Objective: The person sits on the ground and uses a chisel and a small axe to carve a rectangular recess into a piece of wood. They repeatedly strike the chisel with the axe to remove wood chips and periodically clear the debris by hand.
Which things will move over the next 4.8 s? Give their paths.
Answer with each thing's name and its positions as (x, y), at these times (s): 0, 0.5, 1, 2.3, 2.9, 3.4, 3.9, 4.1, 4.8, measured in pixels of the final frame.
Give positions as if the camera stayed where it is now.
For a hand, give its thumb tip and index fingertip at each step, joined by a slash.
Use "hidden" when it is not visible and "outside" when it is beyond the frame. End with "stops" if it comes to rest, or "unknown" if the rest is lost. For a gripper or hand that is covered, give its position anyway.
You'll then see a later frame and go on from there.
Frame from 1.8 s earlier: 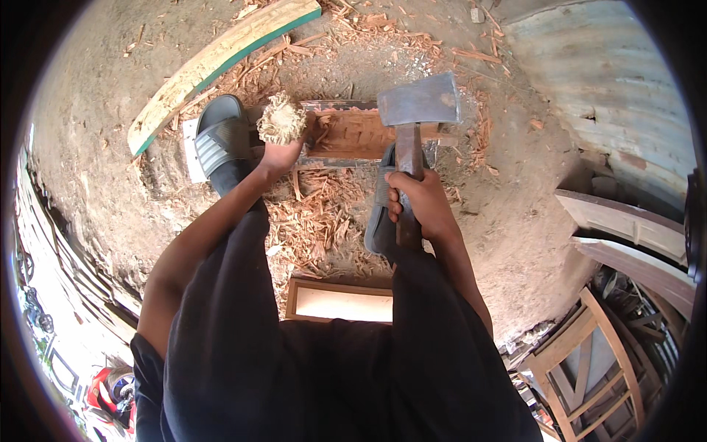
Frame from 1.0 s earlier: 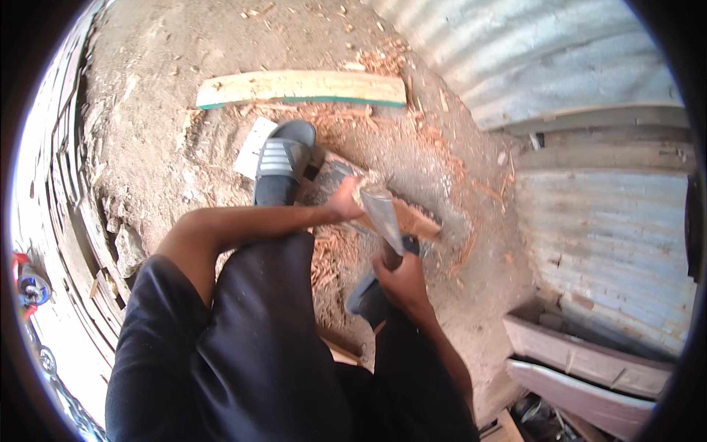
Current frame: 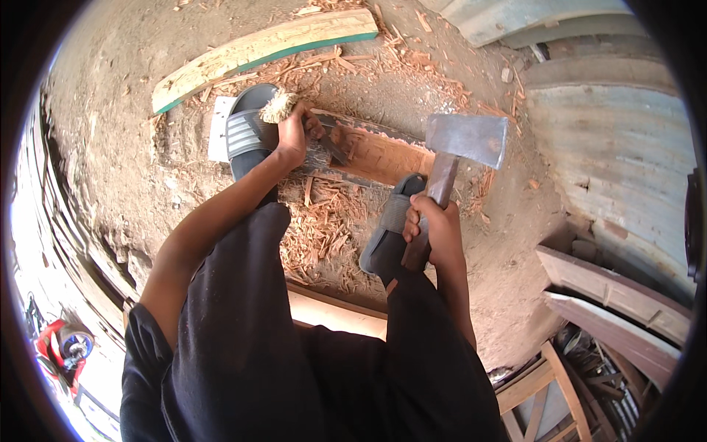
small axe with wooden handle: (451, 168) (446, 175) (625, 212) (457, 158) (464, 177) (472, 176) (406, 193) (520, 170) (629, 277)
chisel with frayed wooden handle: (304, 124) (311, 129) (347, 142) (307, 119) (341, 135) (357, 152) (360, 155) (372, 159) (392, 158)
left hand: (309, 102)/(308, 116) (323, 127)/(323, 122) (365, 147)/(360, 128) (318, 104)/(320, 112) (351, 146)/(356, 137) (361, 147)/(378, 141) (376, 176)/(368, 143) (385, 178)/(388, 141) (386, 176)/(386, 151)
right hand: (413, 199)/(415, 206) (414, 207)/(414, 214) (571, 205)/(556, 206) (420, 193)/(422, 200) (433, 207)/(430, 212) (433, 206)/(433, 212) (393, 232)/(399, 242) (456, 213)/(450, 217) (574, 263)/(551, 254)

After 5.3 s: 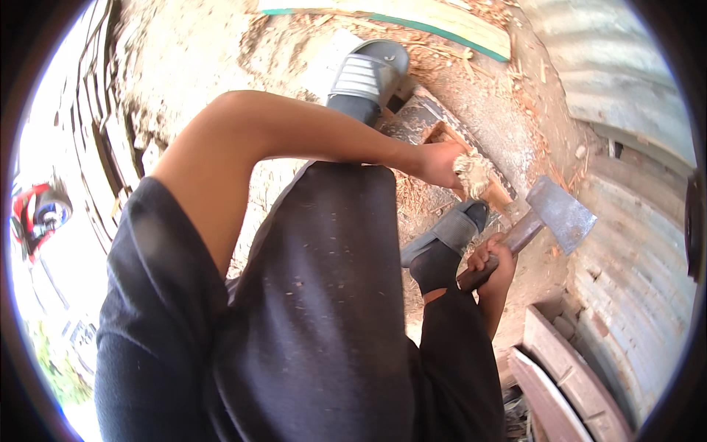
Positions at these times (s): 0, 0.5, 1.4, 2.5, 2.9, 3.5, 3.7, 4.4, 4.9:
small axe with wooden handle: (536, 227) (540, 277) (480, 299) (482, 289) (486, 292) (545, 369) (563, 412) (588, 326) (487, 246)
chisel with frayed wooden handle: (466, 172) (443, 165) (422, 180) (453, 153) (458, 147) (464, 176) (473, 204) (472, 190) (467, 197)
left hand: (460, 187)/(466, 163) (427, 189)/(439, 167) (428, 196)/(417, 188) (484, 138)/(478, 149) (484, 117)/(485, 135) (474, 176)/(486, 167) (483, 210)/(480, 198) (487, 198)/(482, 181) (485, 199)/(475, 184)
right hand: (493, 244)/(490, 248) (517, 273)/(509, 279) (467, 289)/(463, 297) (474, 287)/(470, 295) (477, 291)/(473, 298) (531, 364)/(525, 370) (558, 400)/(552, 398) (552, 316)/(545, 314) (445, 262)/(446, 271)

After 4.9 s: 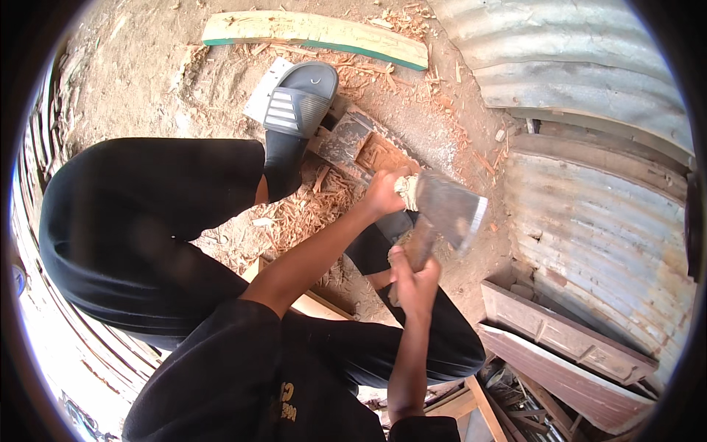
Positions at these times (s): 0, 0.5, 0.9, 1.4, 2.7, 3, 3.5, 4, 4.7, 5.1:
small axe with wooden handle: (433, 227) (433, 224) (551, 290) (451, 243) (451, 258) (449, 252) (523, 288) (484, 269) (448, 278) (457, 285)
chisel with frayed wooden handle: (404, 191) (409, 184) (406, 186) (396, 192) (373, 136) (372, 143) (381, 184) (385, 186) (361, 223) (378, 130)
left hand: (422, 189)/(410, 178) (423, 187)/(416, 173) (417, 189)/(415, 171) (409, 203)/(406, 179) (389, 141)/(392, 133) (384, 148)/(391, 142) (397, 195)/(393, 179) (395, 195)/(394, 175) (373, 239)/(376, 227) (393, 139)/(392, 130)
right hand: (400, 249)/(403, 257) (401, 239)/(400, 247) (488, 253)/(479, 258) (414, 254)/(409, 257) (420, 266)/(414, 268) (417, 262)/(412, 268) (467, 259)/(461, 255) (413, 255)/(407, 259) (412, 275)/(406, 277) (424, 287)/(418, 287)

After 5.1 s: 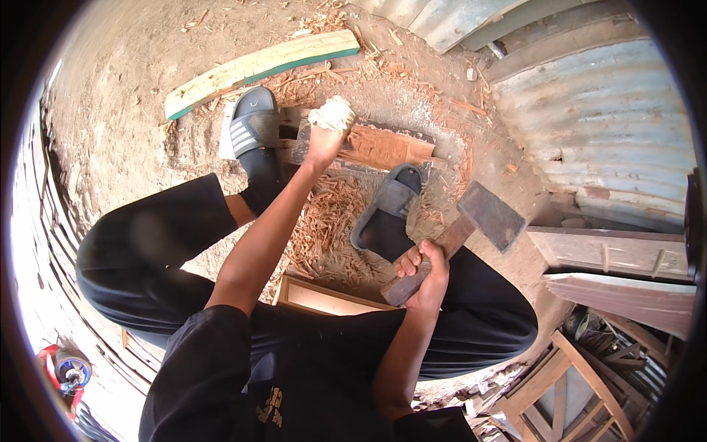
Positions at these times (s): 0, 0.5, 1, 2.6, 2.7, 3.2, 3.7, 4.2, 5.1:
small axe with wooden handle: (464, 230) (450, 221) (471, 217) (446, 228) (449, 229) (472, 223) (431, 218) (435, 227) (429, 221)
chisel with frayed wooden handle: (334, 119) (367, 133) (389, 163) (345, 148) (346, 137) (375, 175) (373, 182) (395, 181) (334, 234)
left hand: (350, 120)/(348, 114) (371, 137)/(372, 131) (400, 167)/(397, 156) (375, 159)/(374, 151) (361, 137)/(366, 131) (391, 187)/(386, 164) (388, 194)/(386, 168) (395, 206)/(393, 199) (326, 149)/(326, 148)
right hand: (427, 244)/(422, 247) (415, 236)/(411, 240) (433, 230)/(428, 234) (413, 241)/(411, 248) (414, 241)/(412, 247) (401, 224)/(403, 224) (395, 236)/(392, 238) (398, 240)/(397, 247) (400, 233)/(395, 238)

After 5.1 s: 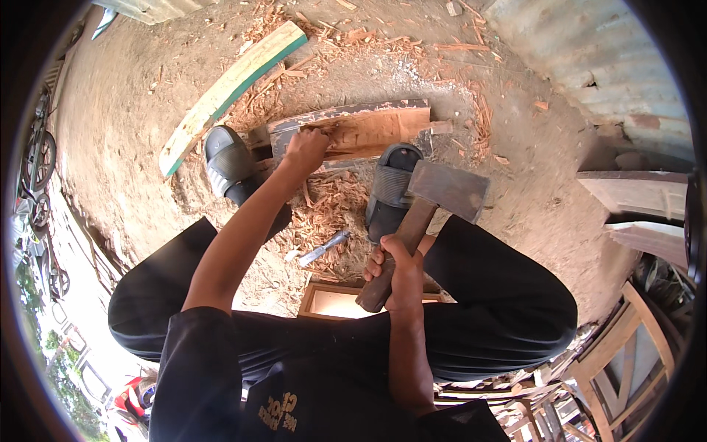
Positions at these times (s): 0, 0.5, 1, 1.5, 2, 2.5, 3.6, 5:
small axe with wooden handle: (424, 214) (430, 215) (432, 216) (425, 216) (421, 216) (421, 217) (412, 216) (410, 217)
left hand: (316, 149)/(317, 148) (325, 139)/(336, 137) (334, 122)/(347, 105) (317, 149)/(334, 128) (316, 146)/(327, 141) (325, 94)/(318, 88) (315, 151)/(320, 150) (311, 146)/(316, 140)

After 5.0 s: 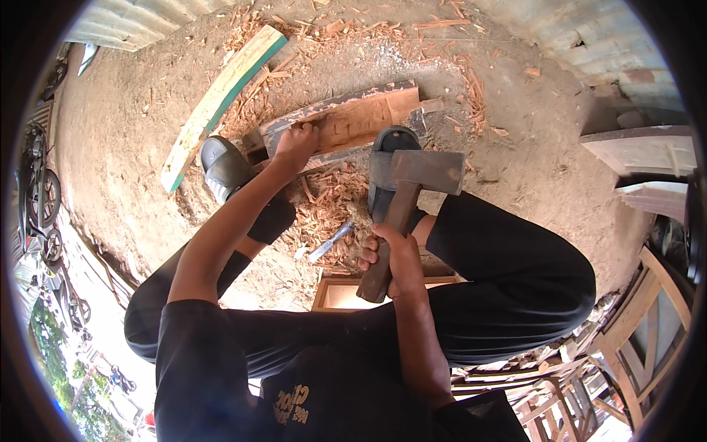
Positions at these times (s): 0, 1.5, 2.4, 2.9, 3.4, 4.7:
small axe with wooden handle: (408, 199) (407, 206) (402, 204) (405, 203) (417, 214) (486, 126)
chisel with frayed wooden handle: (339, 235) (339, 235) (339, 235) (339, 235) (348, 217) (369, 131)
left hand: (305, 143)/(309, 136) (307, 143)/(316, 126) (311, 138)/(326, 125) (306, 110)/(303, 113) (360, 222)/(347, 200) (416, 141)/(408, 122)
right hand: (376, 226)/(375, 231) (376, 230)/(375, 234) (374, 227)/(374, 233) (378, 226)/(378, 231) (389, 239)/(390, 245) (478, 153)/(478, 168)

